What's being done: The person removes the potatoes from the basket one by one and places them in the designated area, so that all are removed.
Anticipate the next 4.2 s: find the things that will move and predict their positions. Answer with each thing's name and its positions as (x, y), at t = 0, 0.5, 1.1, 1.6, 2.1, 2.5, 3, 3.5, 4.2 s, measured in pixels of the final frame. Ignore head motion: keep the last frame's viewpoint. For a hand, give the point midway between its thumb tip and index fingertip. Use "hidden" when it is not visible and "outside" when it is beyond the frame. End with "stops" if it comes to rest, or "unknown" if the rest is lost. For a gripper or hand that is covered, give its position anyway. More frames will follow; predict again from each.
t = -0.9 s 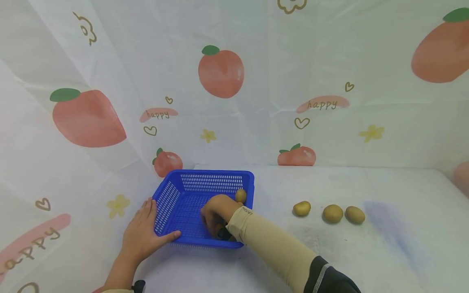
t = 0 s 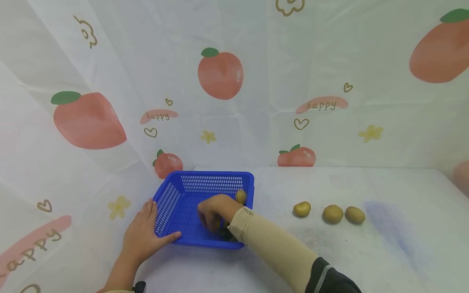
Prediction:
yellow potato: (215, 223) (206, 200) (247, 184) (291, 190) (332, 197) (361, 198) (374, 207) (375, 215) (375, 218)
right hand: (209, 233) (199, 208) (242, 188) (288, 193) (329, 201) (358, 201) (369, 207) (372, 213) (371, 217)

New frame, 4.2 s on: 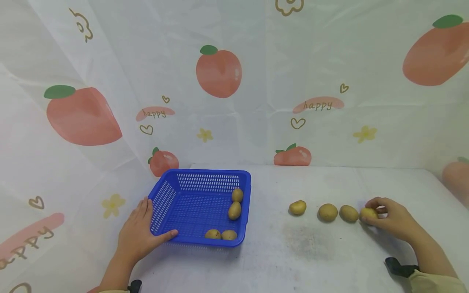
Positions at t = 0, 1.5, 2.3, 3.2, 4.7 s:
right hand: (365, 215) (369, 216) (358, 203) (282, 185) (208, 183)

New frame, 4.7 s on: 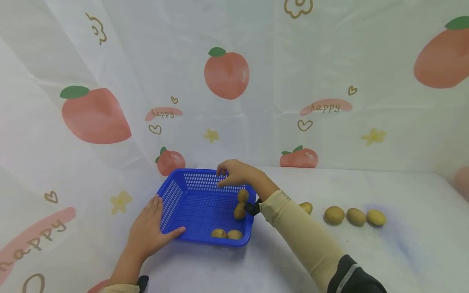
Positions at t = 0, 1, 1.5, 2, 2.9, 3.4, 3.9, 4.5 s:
yellow potato: (243, 195) hidden hidden hidden (233, 180) (272, 193) (298, 213) (305, 225)
right hand: (214, 183) (226, 199) (232, 197) unknown

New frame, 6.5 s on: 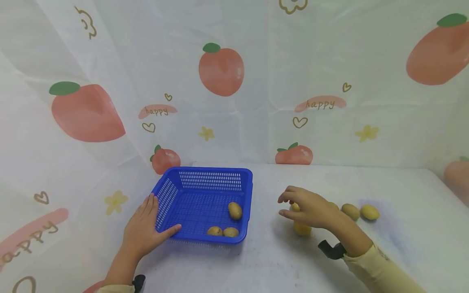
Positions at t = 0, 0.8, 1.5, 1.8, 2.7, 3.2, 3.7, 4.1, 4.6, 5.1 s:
oval yellow-brown potato: (234, 211) (234, 211) (234, 211) (234, 211) (234, 211) hidden hidden hidden (222, 206) (209, 198)
right hand: (279, 212) (236, 195) (202, 189) (195, 193) (212, 208) (223, 210) (228, 214) (226, 211) (215, 208) (202, 205)

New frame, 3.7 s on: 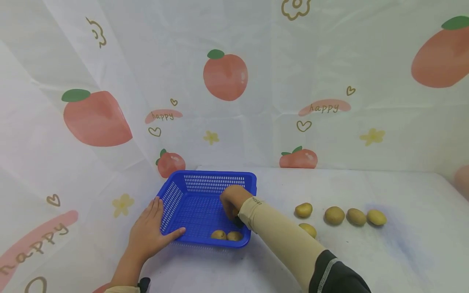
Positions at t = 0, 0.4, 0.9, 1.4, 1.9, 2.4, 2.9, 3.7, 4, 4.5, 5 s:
oval yellow-brown potato: hidden hidden (225, 209) (213, 201) (229, 194) (267, 197) (295, 209) (320, 220) (327, 223) (333, 230) (335, 235)
right hand: (232, 218) (229, 215) (219, 211) (206, 208) (223, 202) (262, 204) (290, 213) (315, 223) (321, 226) (328, 235) (330, 240)

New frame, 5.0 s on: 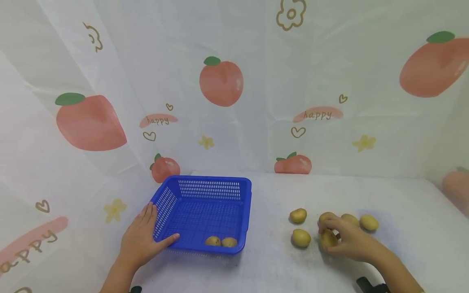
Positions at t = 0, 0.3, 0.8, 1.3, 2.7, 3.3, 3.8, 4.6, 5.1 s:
right hand: (324, 245) (324, 247) (323, 247) (324, 245) (285, 218) (243, 217) (222, 231) (215, 244) (218, 247)

